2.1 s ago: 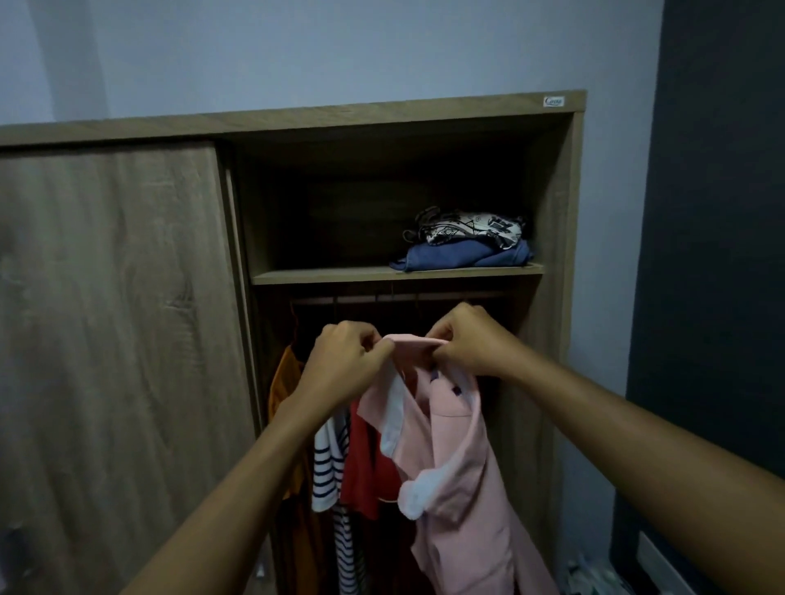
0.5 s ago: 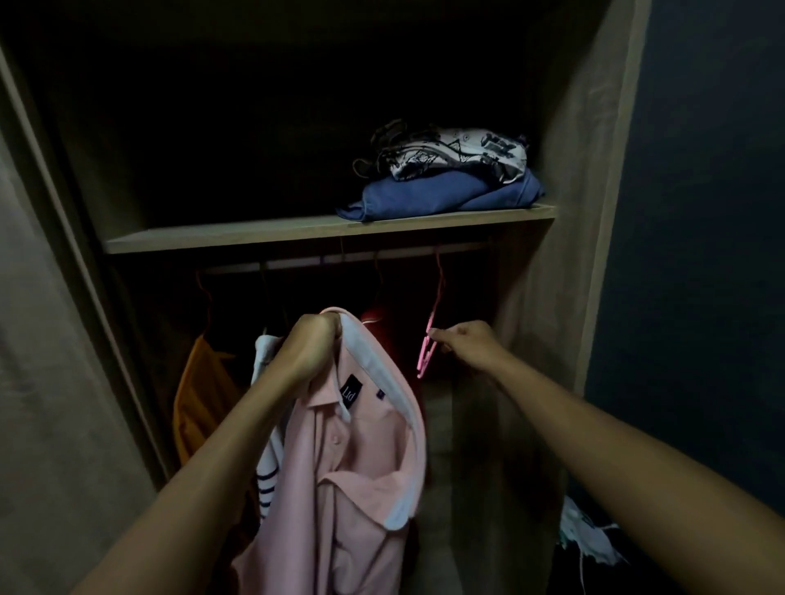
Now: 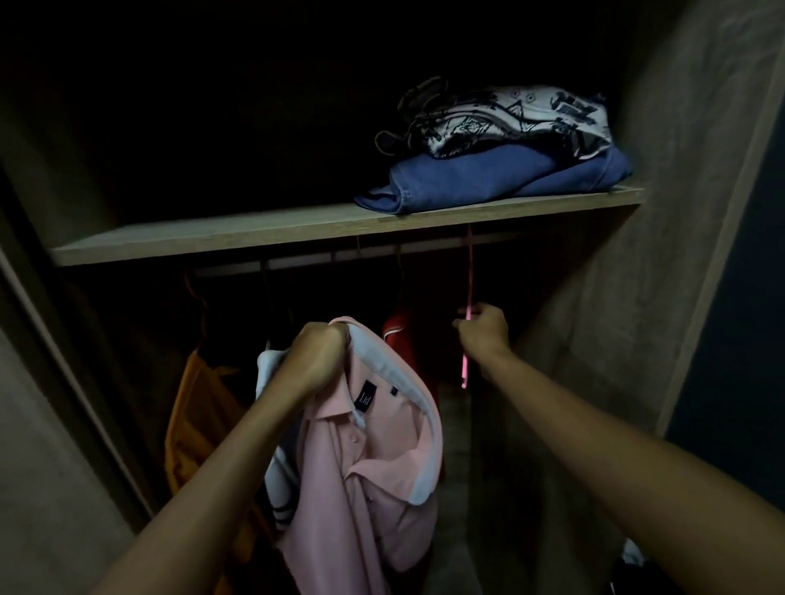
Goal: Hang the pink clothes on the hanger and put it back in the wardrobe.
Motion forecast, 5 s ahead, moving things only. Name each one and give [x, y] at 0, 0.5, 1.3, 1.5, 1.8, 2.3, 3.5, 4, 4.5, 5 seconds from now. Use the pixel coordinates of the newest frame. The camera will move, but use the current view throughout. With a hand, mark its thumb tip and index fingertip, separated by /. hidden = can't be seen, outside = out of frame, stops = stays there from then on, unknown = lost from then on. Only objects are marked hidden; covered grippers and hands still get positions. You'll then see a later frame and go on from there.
pink polo shirt: [384, 521] [392, 514] outside outside outside outside outside outside outside outside
pink plastic hanger: [467, 329] [518, 369] hidden hidden hidden outside outside outside [752, 568] outside
right hand: [454, 325]/[457, 315] [493, 375]/[497, 372] unknown

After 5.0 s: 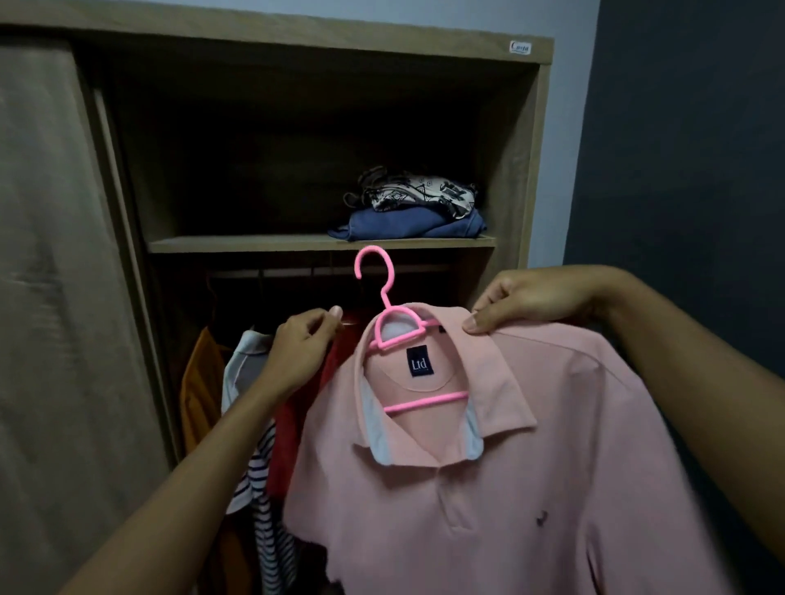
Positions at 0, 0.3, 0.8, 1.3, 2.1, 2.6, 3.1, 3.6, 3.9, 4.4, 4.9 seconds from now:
pink polo shirt: [478, 503] [521, 470] [419, 417] [421, 422] [438, 425] [438, 425] [438, 425] [438, 425] [438, 425] [438, 425] hidden
pink plastic hanger: [400, 340] [415, 354] [406, 285] [418, 284] [426, 297] hidden hidden hidden hidden hidden hidden
wooden sliding wardrobe door: [67, 393] [67, 393] [67, 393] [67, 393] [67, 393] [67, 393] outside [86, 399] [202, 394] [353, 384] [393, 376]
left hand: [337, 306]/[335, 336] [341, 326]/[335, 332] [350, 334]/[335, 349] [360, 339]/[348, 348] [297, 333]/[277, 318] [134, 388]/[104, 362] [123, 396]/[98, 368] [186, 394]/[167, 364] [276, 391]/[260, 362] [414, 395]/[398, 360] [439, 391]/[427, 356]
right hand: [468, 325]/[478, 344] [453, 334]/[469, 348] [415, 316]/[427, 327] [422, 312]/[429, 326] [353, 357]/[360, 362] [206, 514]/[224, 514] [168, 552]/[182, 566] [227, 551]/[239, 561] [322, 531]/[337, 542] [444, 514]/[450, 532] [475, 505]/[484, 524]

